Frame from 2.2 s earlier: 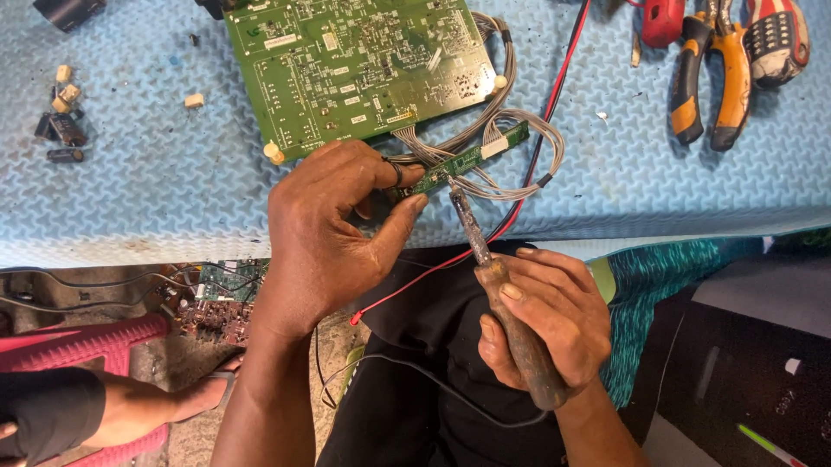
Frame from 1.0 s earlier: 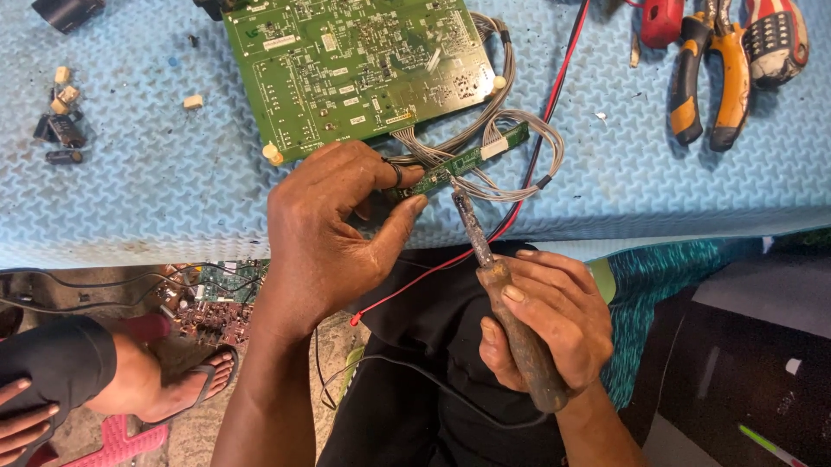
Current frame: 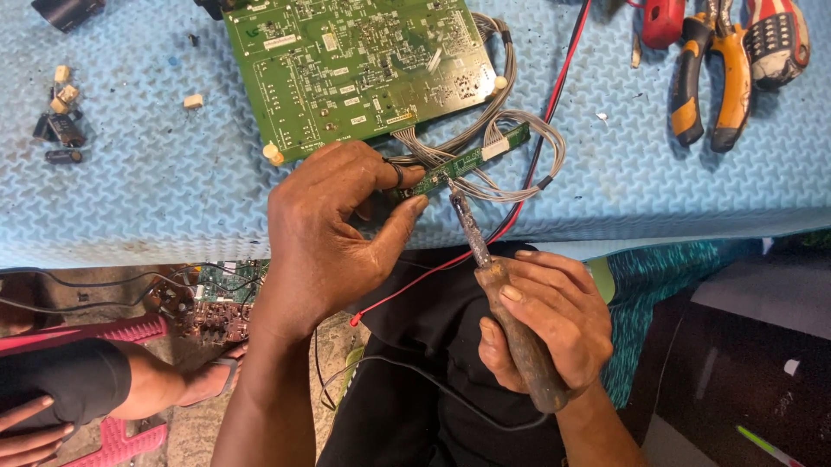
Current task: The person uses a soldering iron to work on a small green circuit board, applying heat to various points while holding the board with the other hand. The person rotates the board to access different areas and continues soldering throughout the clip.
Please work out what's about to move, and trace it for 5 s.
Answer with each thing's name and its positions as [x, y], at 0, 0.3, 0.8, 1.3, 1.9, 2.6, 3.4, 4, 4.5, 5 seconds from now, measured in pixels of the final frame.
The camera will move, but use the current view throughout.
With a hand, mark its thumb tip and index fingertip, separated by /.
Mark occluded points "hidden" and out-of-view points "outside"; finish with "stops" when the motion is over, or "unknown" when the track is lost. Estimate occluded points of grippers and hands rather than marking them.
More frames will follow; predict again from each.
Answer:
small narrow green circuit board: [465, 161] [464, 161] [466, 161] [465, 160] [466, 161] [465, 161] [465, 161] [470, 164] [454, 113] outside
wooden-handled soldering iron: [503, 298] [502, 297] [505, 298] [503, 299] [503, 299] [502, 299] [501, 298] [542, 284] [694, 175] outside
left hand: [422, 193]/[400, 195] [422, 192]/[401, 197] [422, 191]/[398, 197] [423, 190]/[399, 197] [423, 190]/[399, 197] [425, 191]/[398, 199] [422, 191]/[400, 196] [421, 194]/[399, 195] [376, 148]/[358, 143] outside
right hand: [489, 321]/[507, 302] [486, 320]/[506, 301] [490, 320]/[509, 301] [488, 322]/[507, 301] [487, 324]/[509, 302] [488, 320]/[509, 302] [487, 321]/[506, 304] [505, 311]/[535, 318] [573, 263]/[646, 220] outside

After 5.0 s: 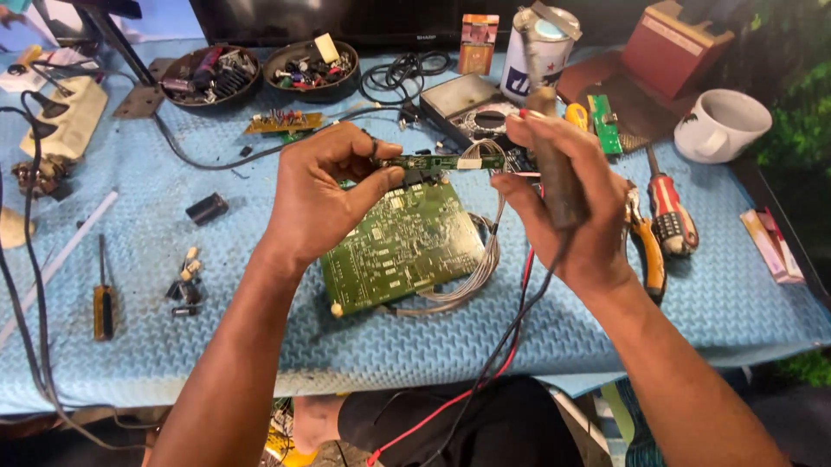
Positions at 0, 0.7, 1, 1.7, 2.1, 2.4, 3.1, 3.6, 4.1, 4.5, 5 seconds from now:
small narrow green circuit board: [440, 163] [426, 135] [419, 138] [418, 133] [424, 144] [434, 125] [383, 106] [409, 122] [450, 163] [444, 157] [441, 152]
wooden-handled soldering iron: [548, 136] [486, 105] [484, 124] [476, 132] [483, 144] [496, 123] [479, 135] [544, 203] [523, 274] [516, 267] [535, 248]
left hand: [399, 169]/[375, 170] [398, 144]/[384, 138] [377, 134]/[369, 109] [458, 238]/[399, 277] [549, 286]/[489, 271] [354, 61]/[343, 69] [381, 122]/[406, 112] [389, 138]/[400, 157] [431, 172]/[428, 193] [423, 168]/[438, 166] [420, 165]/[430, 160]
right hand: [493, 179]/[533, 127] [454, 146]/[474, 106] [444, 172]/[468, 135] [446, 168]/[460, 145] [452, 179]/[461, 147] [455, 168]/[478, 140] [458, 183]/[470, 150] [545, 239]/[556, 204] [510, 307]/[530, 285] [501, 299]/[523, 276] [520, 281]/[546, 268]

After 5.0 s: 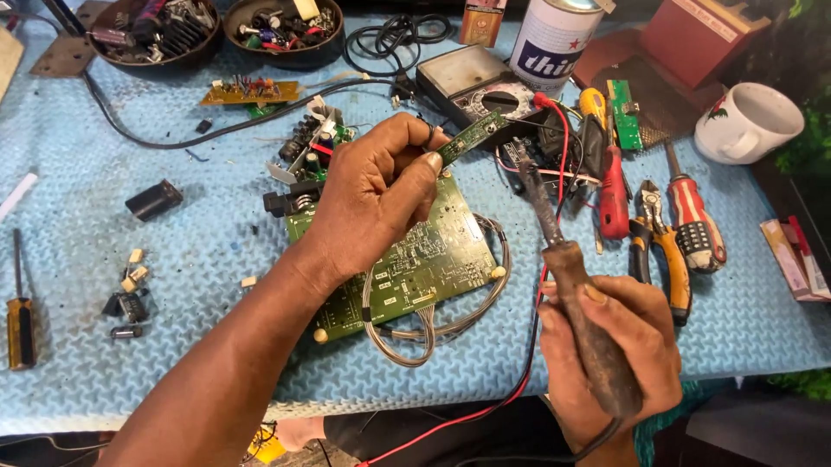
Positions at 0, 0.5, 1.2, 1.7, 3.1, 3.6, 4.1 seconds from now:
wooden-handled soldering iron: [570, 272] [539, 292] [525, 287] stops
left hand: [430, 162]/[442, 156] [433, 169]/[434, 169] stops
right hand: [549, 311]/[585, 300] [530, 333]/[562, 308] [515, 334]/[546, 310] [518, 334]/[549, 306] [518, 328]/[548, 304] [519, 330]/[550, 306] [522, 334]/[552, 306]

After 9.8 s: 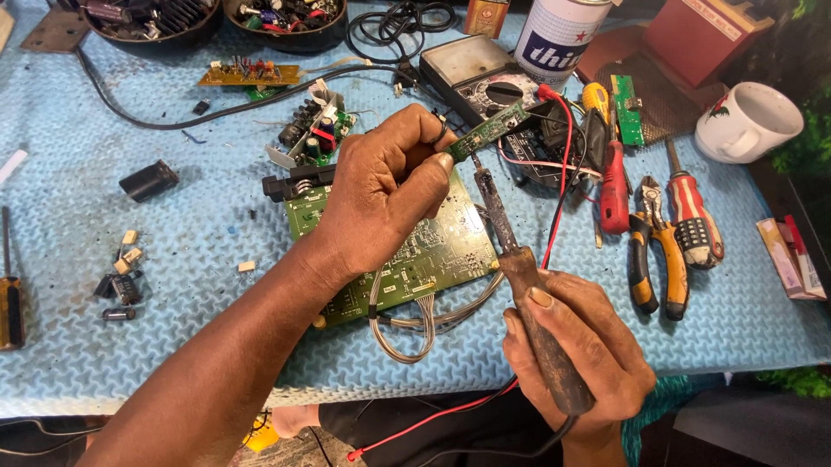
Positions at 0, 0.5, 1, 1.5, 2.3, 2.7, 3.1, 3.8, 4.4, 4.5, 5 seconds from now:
right hand: [509, 326]/[536, 301] [512, 328]/[537, 304] [515, 325]/[542, 300] [523, 320]/[553, 296] [515, 319]/[538, 295] [511, 318]/[539, 295] [509, 319]/[539, 295] [513, 319]/[540, 296] [523, 329]/[551, 307] [520, 329]/[551, 302] [514, 324]/[541, 302]

